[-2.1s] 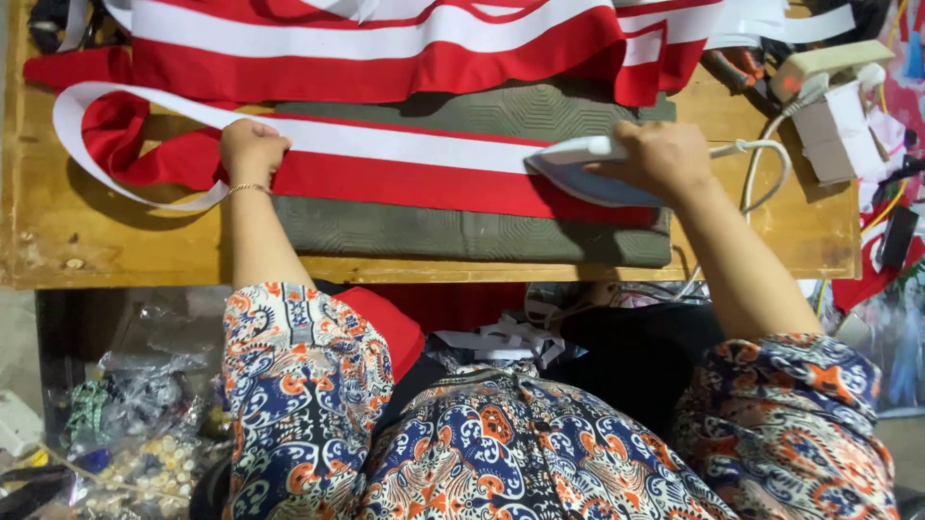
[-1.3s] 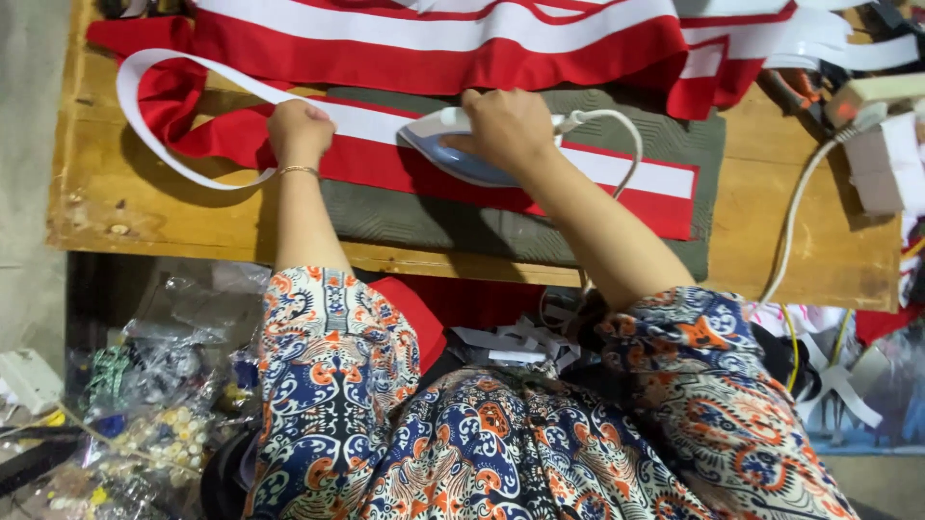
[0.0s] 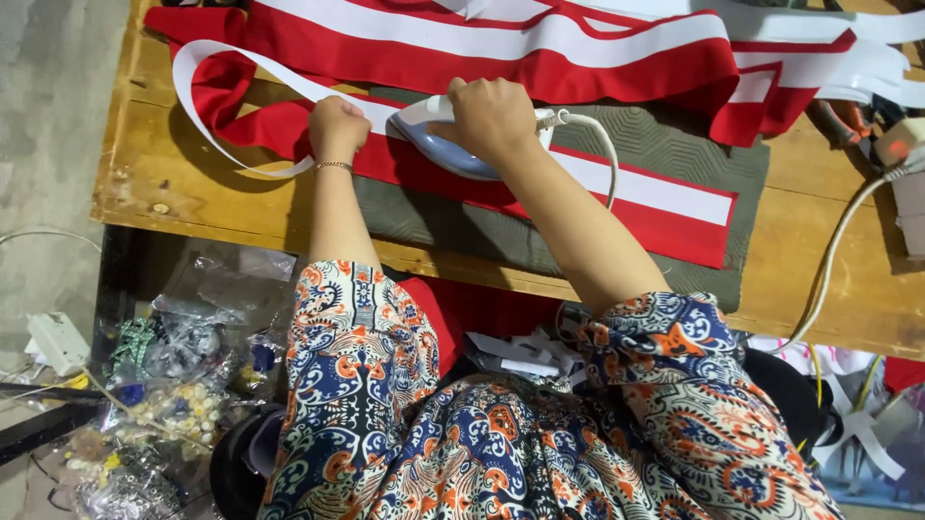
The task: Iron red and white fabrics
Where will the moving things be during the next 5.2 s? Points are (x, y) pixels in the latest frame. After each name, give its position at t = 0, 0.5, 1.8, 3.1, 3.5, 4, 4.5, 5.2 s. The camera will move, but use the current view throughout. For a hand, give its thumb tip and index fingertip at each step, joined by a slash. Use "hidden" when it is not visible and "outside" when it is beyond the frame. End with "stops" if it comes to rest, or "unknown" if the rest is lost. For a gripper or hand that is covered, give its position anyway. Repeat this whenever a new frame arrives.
white and blue electric iron: (455, 139) (476, 145) (598, 180) (698, 212) (581, 172) (462, 138) (686, 203) (479, 154)
red fabric strip with white band: (412, 156) (406, 142) (426, 151) (437, 152) (436, 153) (416, 158) (437, 151) (419, 155)
left hand: (351, 125)/(362, 121) (333, 121)/(338, 109) (362, 110)/(349, 101) (367, 123)/(353, 111) (366, 125)/(352, 112) (359, 127)/(357, 116) (353, 128)/(358, 113) (346, 126)/(354, 115)
right hand: (430, 129)/(468, 101) (450, 135)/(487, 107) (580, 177)/(627, 159) (690, 213)/(751, 198) (556, 172)/(603, 147) (435, 130)/(471, 106) (675, 197)/(722, 182) (457, 151)/(495, 121)

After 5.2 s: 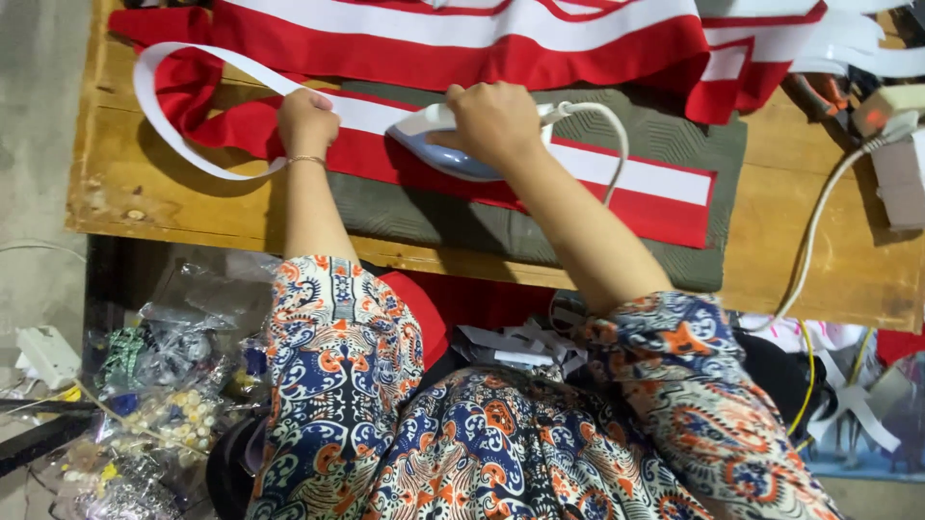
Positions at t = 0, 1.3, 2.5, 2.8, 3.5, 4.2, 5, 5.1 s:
white and blue electric iron: (454, 143) (482, 148) (633, 181) (484, 155) (685, 192) (462, 151) (705, 196) (693, 192)
red fabric strip with white band: (397, 147) (405, 144) (411, 145) (405, 149) (423, 148) (400, 151) (425, 148) (424, 148)
right hand: (432, 140)/(468, 108) (454, 141)/(493, 116) (623, 180)/(667, 159) (458, 149)/(499, 121) (668, 182)/(721, 171) (436, 149)/(470, 120) (690, 190)/(750, 175) (674, 188)/(732, 174)

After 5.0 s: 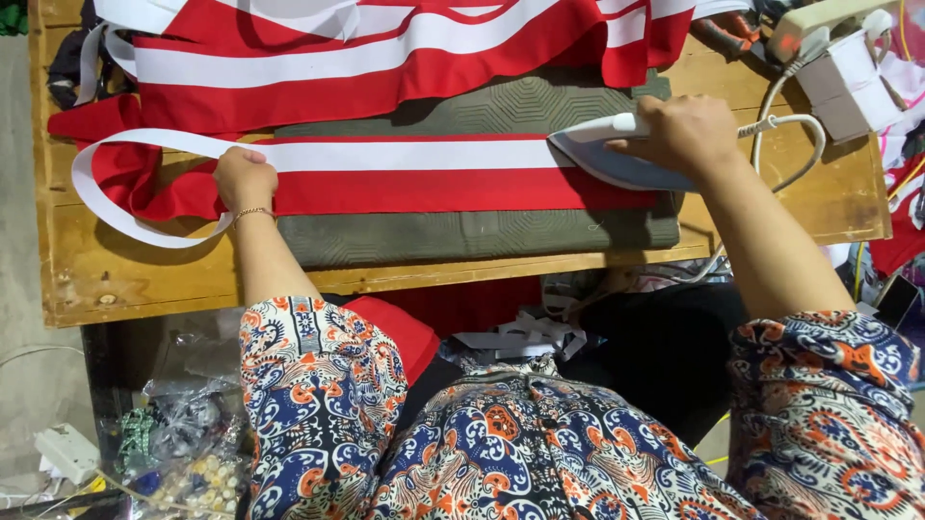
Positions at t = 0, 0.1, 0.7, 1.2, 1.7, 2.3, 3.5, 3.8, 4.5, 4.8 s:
white and blue electric iron: (624, 152) (611, 151) (357, 164) (536, 166) (576, 163) (461, 156) (763, 69) (749, 75) (746, 100) (746, 100)
red fabric strip with white band: (361, 172) (360, 171) (337, 185) (350, 176) (357, 175) (353, 175) (376, 173) (367, 176) (403, 192) (443, 201)
left hand: (255, 180)/(264, 162) (254, 179)/(263, 163) (250, 180)/(260, 165) (254, 175)/(261, 161) (254, 170)/(263, 163) (253, 180)/(259, 163) (426, 163)/(414, 136) (414, 156)/(407, 139) (487, 167)/(488, 157) (549, 175)/(547, 161)
right hand: (610, 150)/(659, 122) (593, 152)/(642, 125) (334, 163)/(360, 130) (522, 161)/(567, 136) (564, 160)/(608, 135) (436, 156)/(470, 130) (737, 106)/(774, 87) (724, 122)/(766, 124) (558, 164)/(557, 114) (565, 171)/(556, 145)

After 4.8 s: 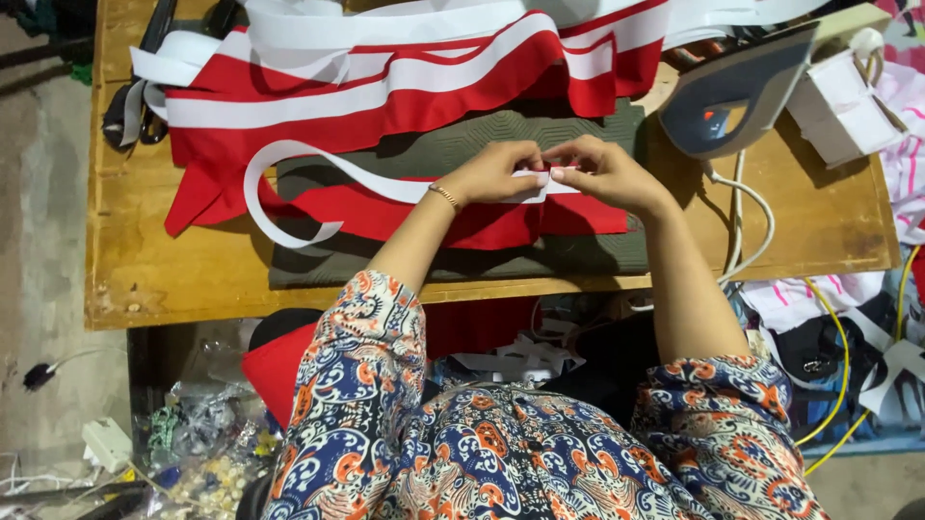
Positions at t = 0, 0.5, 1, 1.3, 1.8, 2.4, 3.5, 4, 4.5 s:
red fabric strip with white band: (441, 207) (476, 211) (584, 215) (585, 217) (555, 226) (511, 215) (480, 202) stops
left hand: (541, 184)/(540, 171) (550, 184)/(547, 151) (432, 216)/(406, 192) (398, 221)/(383, 213) (399, 208)/(404, 198) (300, 205)/(295, 189) (236, 190)/(239, 183) (244, 189)/(215, 193) (219, 204)/(204, 196)
right hand: (551, 178)/(546, 154) (555, 191)/(564, 185) (754, 181)/(766, 170) (823, 190)/(838, 174) (628, 196)/(627, 174) (626, 205)/(628, 189) (650, 189)/(648, 178) (633, 195)/(635, 175) (636, 191)/(635, 181)

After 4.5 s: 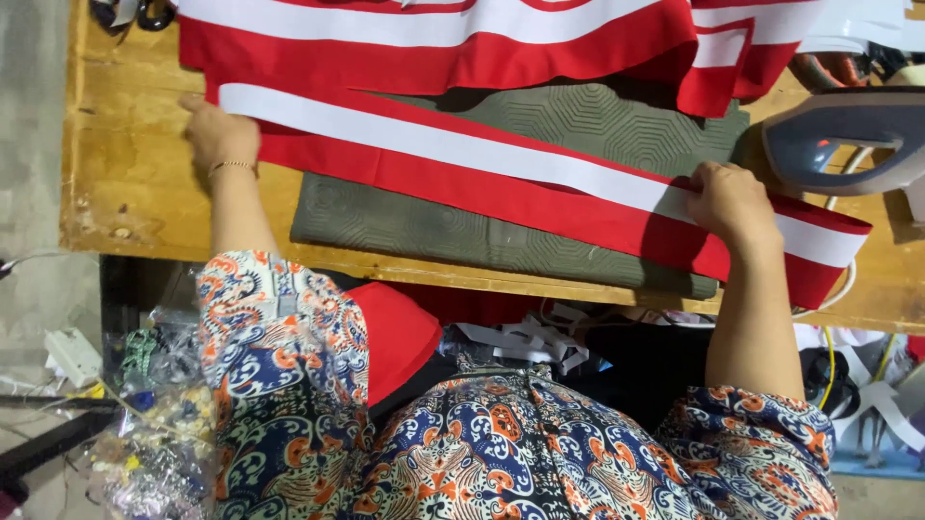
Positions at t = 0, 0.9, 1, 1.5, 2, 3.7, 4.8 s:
white and blue electric iron: (847, 144) (847, 144) (847, 144) (847, 144) (847, 144) outside (607, 131)
red fabric strip with white band: (528, 173) (525, 171) (524, 170) (519, 160) (531, 155) (485, 158) (483, 138)
left hand: (217, 118)/(198, 104) (293, 90)/(288, 84) (292, 91)/(287, 83) (304, 90)/(290, 72) (390, 68)/(355, 48) (432, 128)/(411, 112) (431, 93)/(414, 82)
right hand: (698, 198)/(696, 185) (705, 190)/(701, 188) (706, 191)/(701, 189) (548, 205)/(570, 150) (575, 208)/(608, 151) outside (580, 125)/(631, 97)

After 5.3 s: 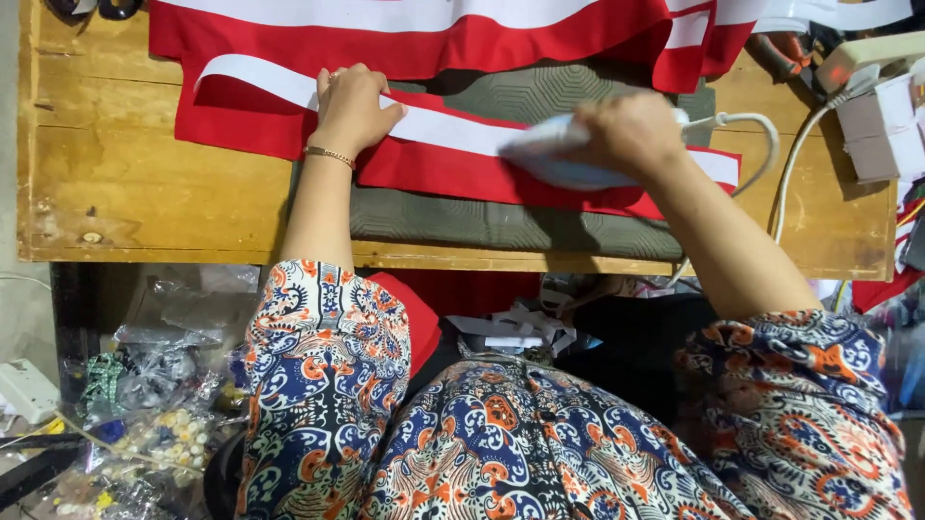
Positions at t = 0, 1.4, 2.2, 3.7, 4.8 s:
white and blue electric iron: (575, 153) (593, 142) (552, 154) (547, 159) (557, 142)
left hand: (404, 108)/(386, 97) (404, 105)/(384, 94) (403, 105)/(383, 97) (400, 104)/(380, 96) (371, 101)/(358, 95)
right hand: (553, 160)/(590, 126) (563, 134)/(611, 114) (537, 135)/(577, 121) (520, 153)/(567, 132) (533, 122)/(580, 102)

